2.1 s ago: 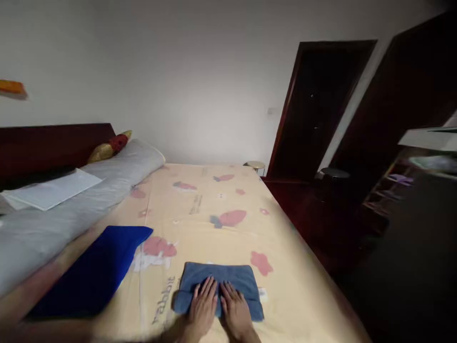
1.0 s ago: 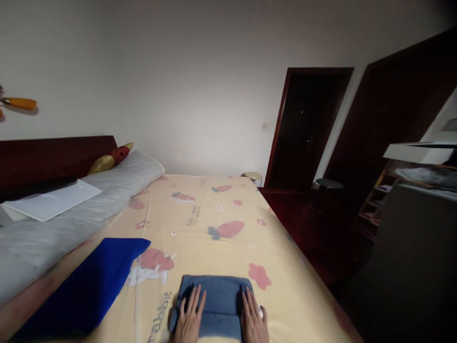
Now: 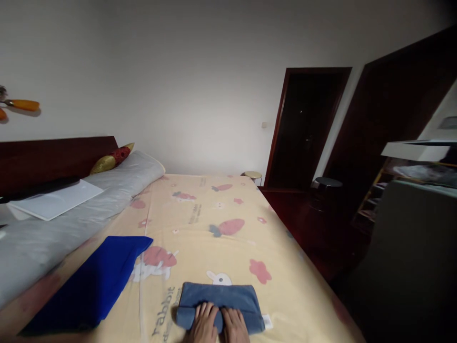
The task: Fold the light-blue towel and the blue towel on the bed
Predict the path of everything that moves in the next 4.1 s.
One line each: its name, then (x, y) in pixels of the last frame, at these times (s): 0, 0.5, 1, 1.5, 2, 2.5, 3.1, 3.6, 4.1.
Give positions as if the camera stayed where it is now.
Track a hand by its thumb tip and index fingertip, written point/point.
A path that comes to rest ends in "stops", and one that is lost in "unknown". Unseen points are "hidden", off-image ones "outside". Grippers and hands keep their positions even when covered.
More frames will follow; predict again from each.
light-blue towel with HAPPY LIFE lettering: (219, 302) (218, 306) (218, 313) (218, 314) (217, 312) (218, 309) (218, 308) (218, 306) (219, 310)
left hand: (208, 329)/(218, 307) (193, 333)/(206, 306) (184, 322)/(191, 310) (205, 313)/(214, 302) (198, 291)/(202, 286) (197, 287)/(200, 271) (199, 287)/(201, 276) (211, 297)/(215, 283) (191, 296)/(192, 279)
right hand: (227, 326)/(219, 309) (241, 330)/(237, 308) (247, 323)/(245, 320) (227, 326)/(219, 312) (232, 299)/(231, 291) (229, 292)/(230, 278) (230, 293)/(228, 278) (220, 293)/(217, 277) (242, 295)/(243, 280)

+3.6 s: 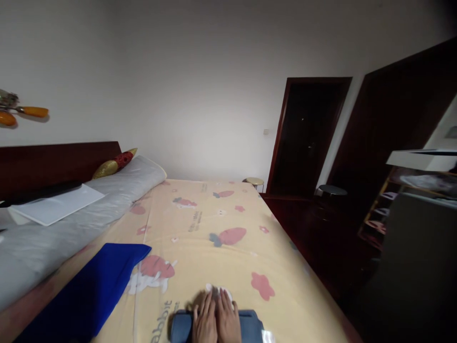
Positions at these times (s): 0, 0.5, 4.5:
light-blue towel with HAPPY LIFE lettering: (217, 327) (220, 312) hidden
royal-blue towel: (84, 291) (84, 291) (103, 286)
left hand: (210, 315)/(214, 300) (189, 313)/(190, 294) (134, 266)/(128, 266)
right hand: (220, 311)/(217, 293) (243, 314)/(244, 297) unknown

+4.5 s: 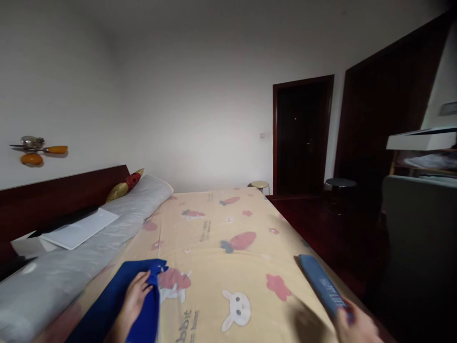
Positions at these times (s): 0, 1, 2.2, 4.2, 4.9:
royal-blue towel: (125, 301) (238, 317) (231, 325) hidden (232, 321)
left hand: (153, 273)/(148, 275) (202, 287)/(201, 294) (120, 277)/(124, 274) unknown

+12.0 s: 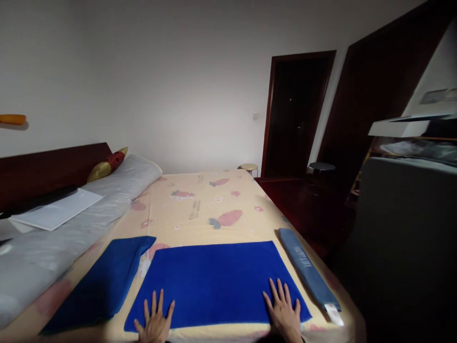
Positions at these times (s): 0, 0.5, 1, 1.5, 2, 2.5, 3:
left hand: (172, 304)/(165, 287) (178, 295)/(173, 279) (212, 288)/(214, 273) (212, 290)/(214, 273) (179, 289)/(174, 276) (167, 293)/(165, 278) (205, 271)/(205, 258)
right hand: (264, 296)/(271, 281) (250, 292)/(257, 276) (214, 288)/(213, 273) (215, 288)/(215, 272) (248, 280)/(254, 266) (258, 282)/(262, 267) (230, 268)/(231, 257)

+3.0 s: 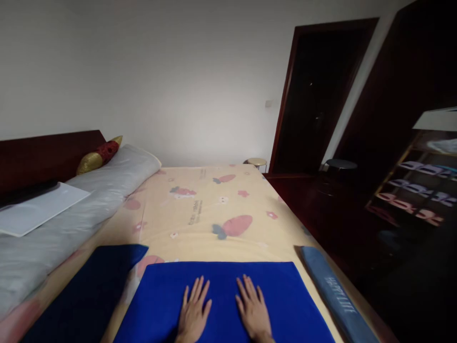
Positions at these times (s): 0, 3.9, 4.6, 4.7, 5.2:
royal-blue towel: (222, 305) (231, 320) outside outside outside
left hand: (205, 299)/(206, 280) (181, 244)/(178, 246) outside/(109, 309) outside/(110, 312) (103, 336)/(111, 330)
right hand: (238, 297)/(239, 279) (314, 338)/(308, 325) (312, 338)/(296, 286) (310, 332)/(296, 286) outside/(303, 318)

